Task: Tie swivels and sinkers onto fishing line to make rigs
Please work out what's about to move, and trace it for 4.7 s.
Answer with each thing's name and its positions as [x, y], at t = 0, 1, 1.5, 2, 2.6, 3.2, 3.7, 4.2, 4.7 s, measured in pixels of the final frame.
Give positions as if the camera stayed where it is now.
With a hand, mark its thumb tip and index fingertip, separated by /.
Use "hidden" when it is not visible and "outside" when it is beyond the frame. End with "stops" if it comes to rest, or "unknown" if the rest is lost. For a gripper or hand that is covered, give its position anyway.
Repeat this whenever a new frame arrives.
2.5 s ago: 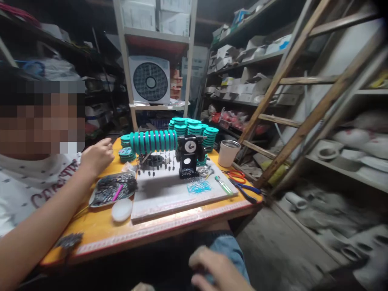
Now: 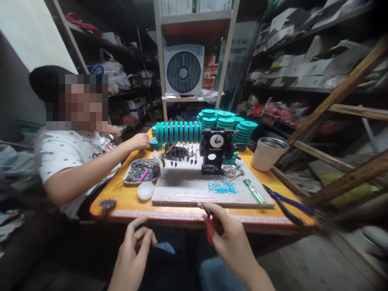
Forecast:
red-handled scissors: [210, 226] [238, 226] [251, 226] [220, 208] [204, 204] [202, 197] [211, 211] [211, 212] [204, 214]
left hand: [152, 229]/[147, 219] [155, 211]/[161, 204] [198, 195]/[204, 197] [190, 201]/[194, 203] [187, 207]/[196, 207] [191, 198]/[195, 196] [187, 194]/[189, 198] stops

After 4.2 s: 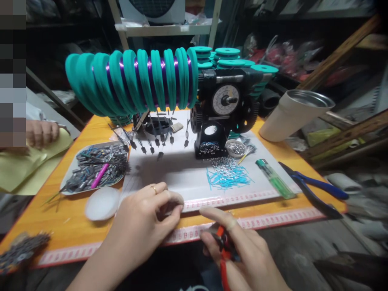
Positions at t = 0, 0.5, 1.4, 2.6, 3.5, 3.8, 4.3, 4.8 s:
red-handled scissors: [222, 249] [207, 247] [197, 231] [201, 232] outside outside [221, 279] [207, 269]
left hand: [175, 205]/[180, 209] [175, 203]/[180, 207] [162, 208]/[172, 209] [162, 207]/[167, 213] [156, 255]/[167, 266] [157, 254]/[170, 269] [161, 227]/[173, 221] [161, 236]/[175, 245]
right hand: [220, 244]/[202, 213] [220, 250]/[192, 210] [194, 235]/[183, 207] [195, 235]/[185, 206] outside/[178, 276] outside/[178, 285] [195, 271]/[195, 255] [199, 248]/[179, 236]

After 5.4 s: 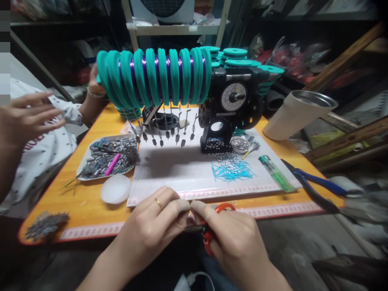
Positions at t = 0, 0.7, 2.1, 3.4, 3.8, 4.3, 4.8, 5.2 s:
red-handled scissors: [213, 228] [216, 230] [204, 219] [211, 217] [215, 225] [204, 257] [204, 262] [212, 262]
left hand: [185, 213]/[192, 211] [185, 192]/[187, 196] [176, 195]/[183, 194] [172, 194]/[179, 196] [172, 196]/[180, 199] [172, 225]/[182, 232] [171, 229]/[183, 236] [123, 231]/[143, 228]
right hand: [213, 216]/[192, 203] [227, 228]/[199, 201] [180, 221]/[183, 198] [201, 215]/[190, 197] [204, 225]/[196, 202] [173, 260]/[186, 246] [171, 268]/[184, 258] [188, 269]/[199, 263]

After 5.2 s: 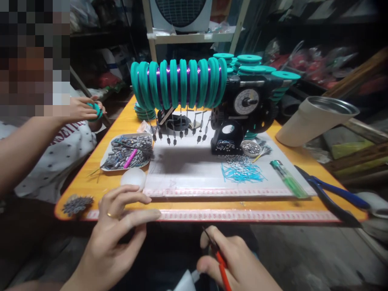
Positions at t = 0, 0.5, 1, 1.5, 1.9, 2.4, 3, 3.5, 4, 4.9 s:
red-handled scissors: [219, 257] [215, 259] [222, 244] [224, 242] [219, 233] [229, 231] [221, 222] [211, 219] [215, 213] [220, 213]
left hand: [140, 216]/[158, 215] [160, 199]/[171, 200] [181, 214]/[194, 221] [190, 218]/[202, 206] [193, 213]/[201, 213] [194, 187]/[197, 191] [195, 187]/[199, 191] [186, 189]/[191, 191] stops
right hand: [195, 260]/[206, 256] [192, 249]/[194, 247] [200, 221]/[196, 206] [208, 224]/[200, 212] [217, 220]/[200, 209] [225, 219]/[210, 201] [229, 216]/[206, 188] [220, 216]/[203, 191] [208, 215]/[200, 192] [207, 214]/[200, 193]

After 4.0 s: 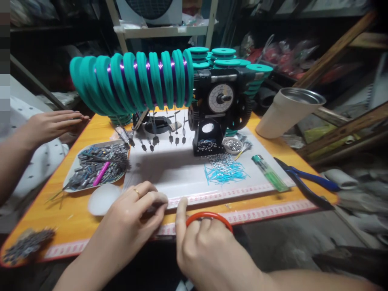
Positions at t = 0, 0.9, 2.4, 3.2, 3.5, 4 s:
red-handled scissors: [199, 225] [203, 224] [199, 274] [204, 270] [199, 273] [227, 268]
left hand: [160, 204]/[168, 206] [163, 204]/[169, 205] [163, 242]/[176, 253] [141, 214]/[149, 216] [152, 228]/[163, 234] [178, 236]/[193, 224]
right hand: [191, 228]/[182, 202] [190, 228]/[182, 203] [165, 285]/[183, 283] [180, 275]/[181, 263] [177, 252]/[170, 236] [195, 239]/[191, 242]

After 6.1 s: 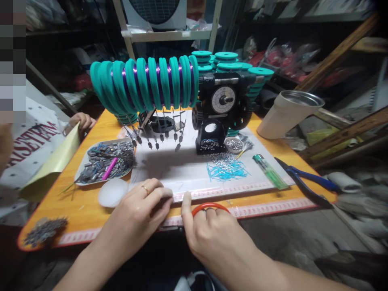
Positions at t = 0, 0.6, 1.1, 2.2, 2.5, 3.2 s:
red-handled scissors: [198, 218] [195, 226] [205, 265] [208, 270] [202, 270] [205, 236]
left hand: [166, 199]/[173, 199] [169, 197]/[174, 200] [173, 227]/[183, 236] [154, 232]/[164, 235] [161, 240]/[171, 247] [177, 215]/[185, 215]
right hand: [201, 222]/[186, 195] [204, 218]/[190, 194] [178, 270]/[182, 246] [185, 252]/[177, 236] [187, 253]/[163, 242] [200, 219]/[188, 208]

